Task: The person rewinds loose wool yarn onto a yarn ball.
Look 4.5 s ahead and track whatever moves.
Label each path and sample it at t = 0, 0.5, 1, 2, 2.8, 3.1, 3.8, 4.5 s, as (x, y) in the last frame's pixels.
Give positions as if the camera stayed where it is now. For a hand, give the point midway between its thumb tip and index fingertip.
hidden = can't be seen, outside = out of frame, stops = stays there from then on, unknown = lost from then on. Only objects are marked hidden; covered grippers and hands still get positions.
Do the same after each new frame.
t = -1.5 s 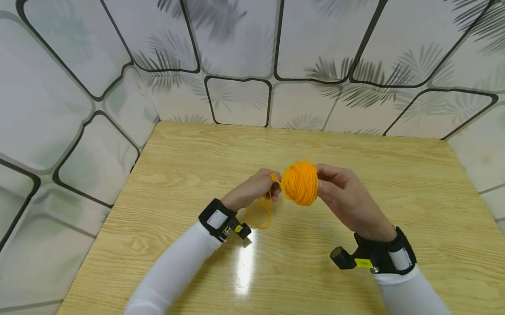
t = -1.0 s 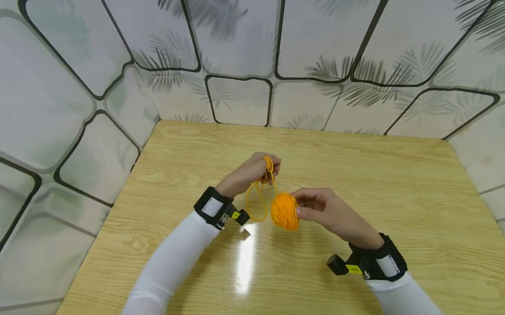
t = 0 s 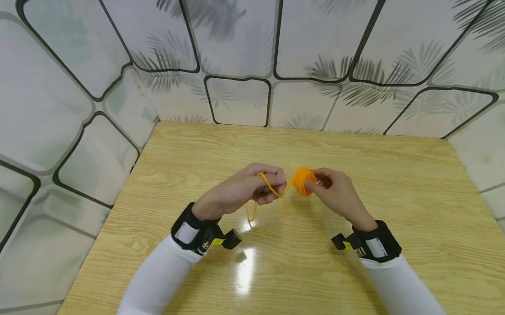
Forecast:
orange yarn ball: (304, 181) (314, 155) (314, 155) (292, 212) (308, 168) (318, 154) (334, 170) (300, 218)
left hand: (281, 187) (282, 236) (294, 214) (288, 173) (305, 224) (296, 224) (284, 208) (272, 163)
right hand: (307, 178) (320, 154) (320, 154) (295, 206) (314, 167) (326, 154) (335, 169) (302, 211)

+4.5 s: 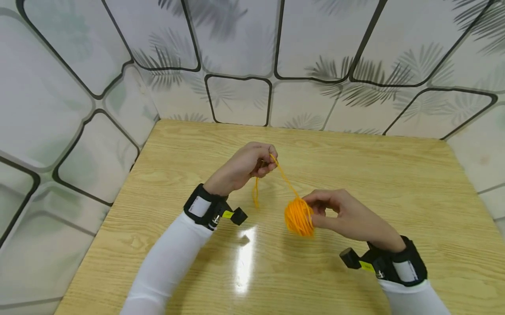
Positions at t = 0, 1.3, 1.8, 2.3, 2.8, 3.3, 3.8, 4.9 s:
orange yarn ball: (300, 217) (316, 165) (299, 210) (287, 214) (294, 184) (299, 166) (285, 198) (286, 190)
left hand: (272, 162) (293, 222) (282, 184) (279, 164) (284, 187) (288, 210) (282, 184) (286, 181)
right hand: (302, 211) (319, 163) (303, 206) (291, 207) (297, 181) (303, 165) (290, 193) (292, 186)

